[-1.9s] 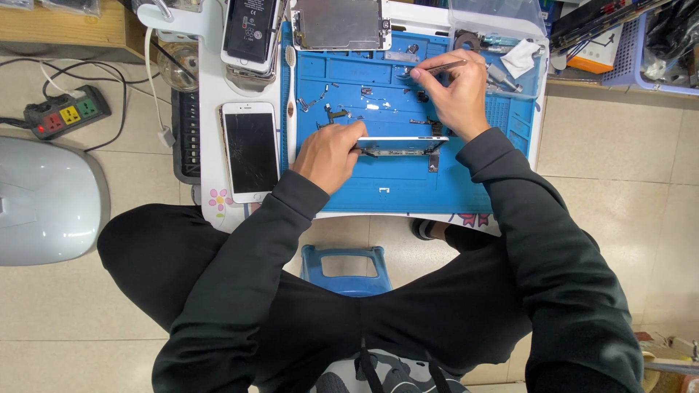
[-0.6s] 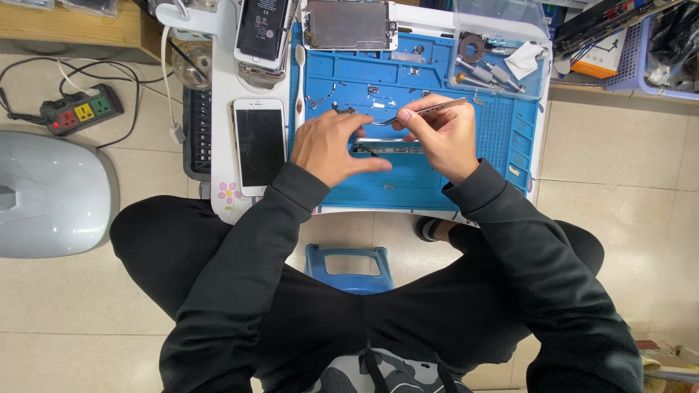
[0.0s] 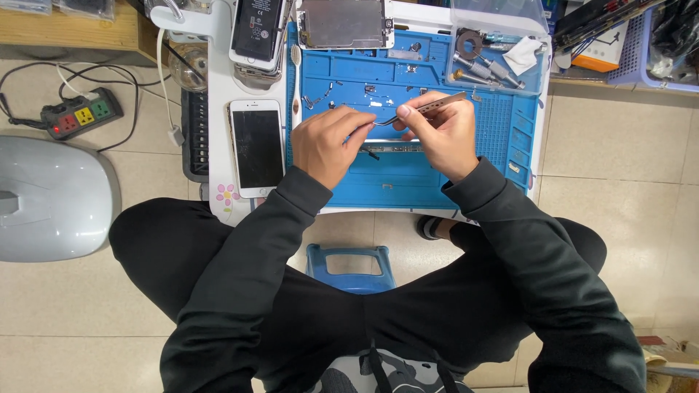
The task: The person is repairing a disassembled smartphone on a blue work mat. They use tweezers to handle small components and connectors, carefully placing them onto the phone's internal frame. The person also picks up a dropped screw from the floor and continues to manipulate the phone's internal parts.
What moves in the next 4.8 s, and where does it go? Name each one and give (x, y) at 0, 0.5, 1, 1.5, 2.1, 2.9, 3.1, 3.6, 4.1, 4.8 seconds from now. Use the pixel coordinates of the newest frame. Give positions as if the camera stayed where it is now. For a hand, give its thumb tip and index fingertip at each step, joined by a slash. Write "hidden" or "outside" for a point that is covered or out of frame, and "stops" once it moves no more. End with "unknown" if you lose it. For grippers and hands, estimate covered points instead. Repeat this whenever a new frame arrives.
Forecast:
metal tweezers: (426, 108) (429, 104) (425, 111) (424, 121) (420, 126) stops
right hand: (400, 105)/(398, 112) (404, 103)/(400, 110) (394, 113)/(399, 107) (390, 119)/(394, 117) (387, 122)/(389, 121) (387, 122)/(387, 123) (387, 121)/(387, 120) stops

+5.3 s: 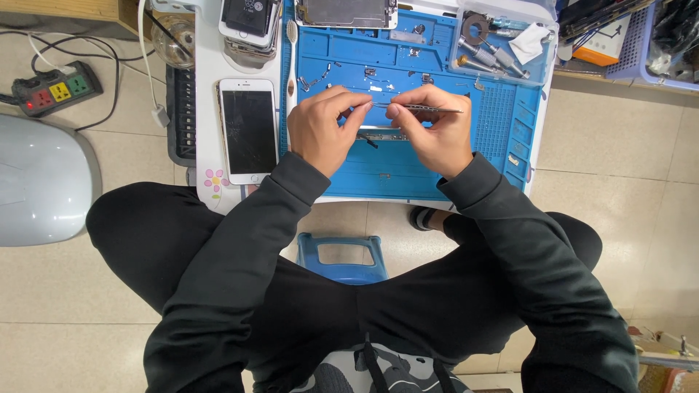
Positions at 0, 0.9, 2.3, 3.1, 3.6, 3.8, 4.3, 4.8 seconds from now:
metal tweezers: (422, 107) (422, 108) (424, 105) (426, 104) (441, 131) (405, 163) (394, 153) (395, 147)
left hand: (365, 104)/(371, 99) (364, 102)/(373, 98) (368, 104)/(371, 95) (360, 138)/(374, 123) (359, 132)/(369, 125) (359, 132)/(370, 125) (353, 138)/(371, 124) (348, 132)/(379, 114)
right hand: (390, 106)/(392, 103) (390, 106)/(392, 103) (394, 102)/(394, 101) (395, 100)/(395, 100) (399, 128)/(402, 127) (374, 167)/(375, 167) (371, 149)/(369, 147) (374, 143)/(374, 141)

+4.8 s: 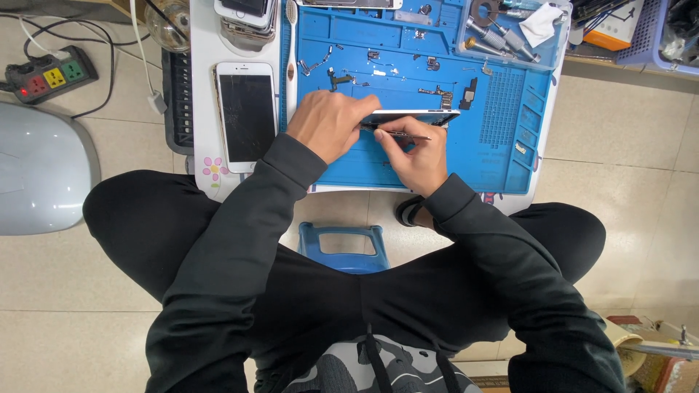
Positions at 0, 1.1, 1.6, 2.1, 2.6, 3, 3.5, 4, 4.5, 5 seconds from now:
metal tweezers: (400, 134) (399, 134) (399, 134) (399, 135) (400, 134) (398, 134) (416, 132) (538, 98) (514, 112) (507, 125)
left hand: (351, 119)/(383, 100) (353, 120)/(380, 102) (353, 121)/(380, 103) (353, 121)/(380, 103) (354, 121)/(375, 103) (356, 122)/(369, 99) (358, 122)/(369, 97) (357, 119)/(367, 100) (357, 121)/(363, 107) (359, 119)/(363, 107)
right hand: (378, 130)/(378, 128) (377, 129)/(374, 128) (377, 130)/(376, 127) (377, 129)/(377, 128) (378, 128)/(378, 126) (377, 130)/(378, 129) (392, 126)/(393, 128) (557, 124)/(553, 70) (515, 117)/(519, 109) (535, 62)/(532, 56)

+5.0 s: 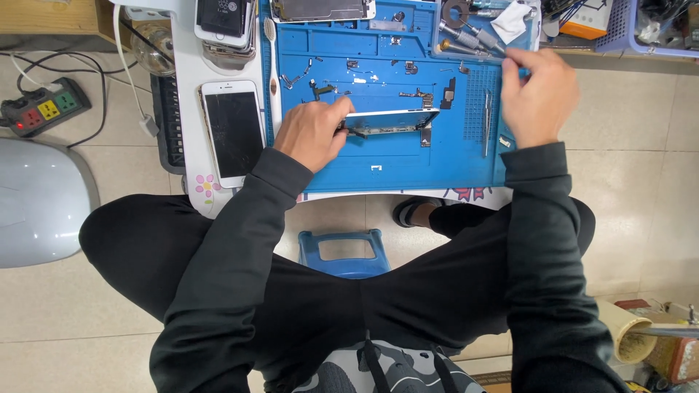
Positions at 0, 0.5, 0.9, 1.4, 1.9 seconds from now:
opened smartphone with raised screen: (389, 121) (387, 122) (388, 122) (362, 121) (352, 122)
silver precision screwdriver: (489, 40) (490, 33) (503, 28) (369, 118) (357, 120)
right hand: (507, 60)/(504, 55) (499, 38)/(508, 31) (513, 36)/(516, 22) (367, 112)/(368, 116) (354, 115)/(359, 116)

